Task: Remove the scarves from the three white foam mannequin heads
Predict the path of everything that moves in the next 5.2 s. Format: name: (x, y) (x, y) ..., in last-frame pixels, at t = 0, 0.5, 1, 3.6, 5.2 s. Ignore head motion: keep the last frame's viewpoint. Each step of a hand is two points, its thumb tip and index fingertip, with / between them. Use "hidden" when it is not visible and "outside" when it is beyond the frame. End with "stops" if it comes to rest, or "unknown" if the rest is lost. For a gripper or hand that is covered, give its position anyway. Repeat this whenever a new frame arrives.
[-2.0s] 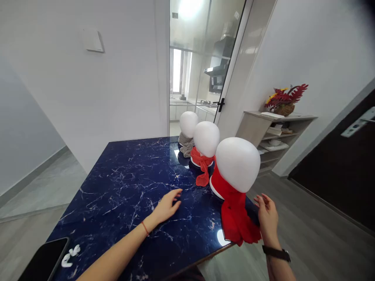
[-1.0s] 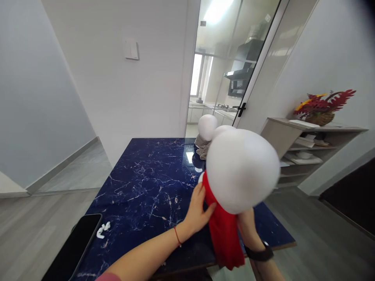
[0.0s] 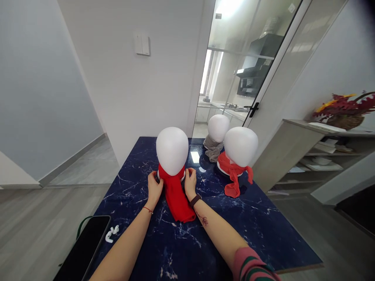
bright red scarf: (176, 194) (176, 193) (173, 182) (191, 186) (181, 183)
left hand: (160, 179)/(158, 171) (164, 184)/(167, 182) (149, 179)/(147, 179) (168, 182)/(158, 167) (166, 181)/(157, 168)
right hand: (188, 169)/(186, 169) (180, 175)/(182, 183) (190, 171)/(189, 178) (198, 142)/(196, 138) (193, 156)/(188, 151)

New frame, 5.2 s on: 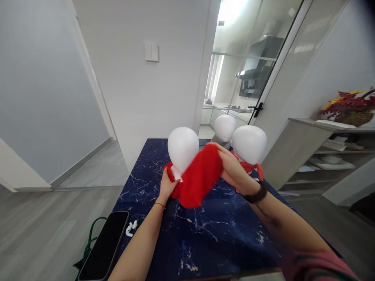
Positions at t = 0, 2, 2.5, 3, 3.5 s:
white foam mannequin head: (183, 152) (189, 153) (189, 152) (178, 149) (166, 151)
bright red scarf: (199, 177) hidden (239, 188) (215, 186) (204, 179)
left hand: (178, 179)/(168, 167) (180, 179)/(176, 170) (189, 172)/(181, 164) (183, 169)/(172, 163) (173, 169)/(155, 166)

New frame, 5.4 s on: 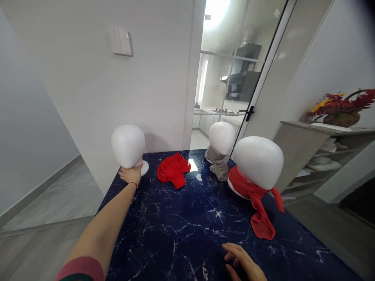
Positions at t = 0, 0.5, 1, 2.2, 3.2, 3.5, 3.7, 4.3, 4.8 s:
white foam mannequin head: (257, 165) (257, 165) (257, 165) (257, 165) (259, 164) (264, 165) (268, 166) (210, 202) (202, 205)
coral scarf: (254, 195) (254, 195) (254, 195) (254, 195) (254, 197) (256, 198) (257, 203) (215, 269) outside
left hand: (142, 163)/(126, 165) (140, 168)/(119, 167) (168, 189)/(159, 183) (219, 258)/(222, 240) (218, 255)/(221, 238) (218, 255)/(221, 238) (218, 255)/(222, 239) (191, 266)/(182, 243) (192, 277)/(195, 256)

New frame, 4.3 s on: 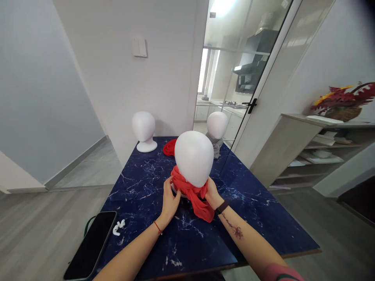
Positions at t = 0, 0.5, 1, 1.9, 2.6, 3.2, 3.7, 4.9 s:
coral scarf: (192, 194) (194, 200) (193, 199) (191, 199) (175, 192) (179, 193) (177, 193) (187, 194)
left hand: (178, 188)/(174, 177) (178, 192)/(181, 183) (177, 194)/(180, 192) (184, 198)/(184, 198) (157, 181)/(157, 184) (178, 192)/(176, 200) (166, 195)/(171, 198) (175, 185)/(173, 181)
right hand: (203, 172)/(200, 174) (201, 178)/(201, 174) (200, 179)/(200, 174) (200, 179)/(200, 174) (201, 179)/(200, 174) (200, 181)/(199, 182) (197, 187)/(198, 191) (208, 177)/(206, 172)

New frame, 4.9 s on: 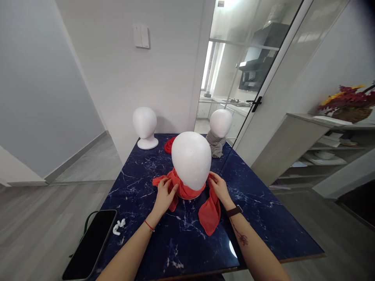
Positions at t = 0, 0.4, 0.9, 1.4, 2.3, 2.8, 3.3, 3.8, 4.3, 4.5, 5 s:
white foam mannequin head: (192, 162) (192, 162) (192, 162) (192, 162) (191, 162) (142, 141) (127, 146) (135, 144) stops
coral scarf: (189, 194) (187, 192) (175, 180) (196, 215) (232, 213) (243, 190) (192, 195) (183, 163) (181, 169) stops
left hand: (176, 185)/(174, 180) (174, 185)/(172, 185) (166, 187)/(167, 180) (166, 185)/(165, 179) (193, 186)/(177, 169) (162, 167)/(158, 160) (140, 165)/(134, 155) (142, 163)/(136, 153) (140, 166)/(136, 158) (135, 176)/(132, 169) (204, 190)/(206, 179)
right hand: (211, 177)/(209, 172) (211, 175)/(209, 171) (182, 122)/(182, 122) (232, 186)/(229, 191) (213, 208)/(206, 197) (266, 183)/(270, 178) (188, 199)/(185, 182) (186, 161)/(184, 158) (181, 168)/(181, 160) (198, 177)/(196, 169) (218, 176)/(215, 177)

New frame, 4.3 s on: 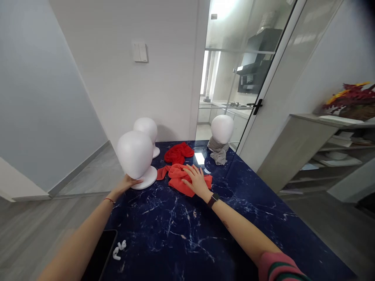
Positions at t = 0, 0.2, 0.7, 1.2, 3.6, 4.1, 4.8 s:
white foam mannequin head: (222, 130) (222, 130) (222, 130) (222, 130) hidden (233, 177) (207, 186)
gray scarf: (218, 151) (218, 151) (218, 151) (218, 151) hidden (222, 223) (207, 237)
left hand: (142, 179)/(138, 170) (137, 190)/(133, 181) (210, 203)/(212, 191) (201, 198)/(203, 189) (200, 196)/(202, 188) (194, 209)/(192, 194) (189, 223)/(182, 203)
right hand: (185, 179)/(184, 170) (202, 189)/(200, 180) (224, 187)/(221, 187) (222, 187)/(219, 188) unknown

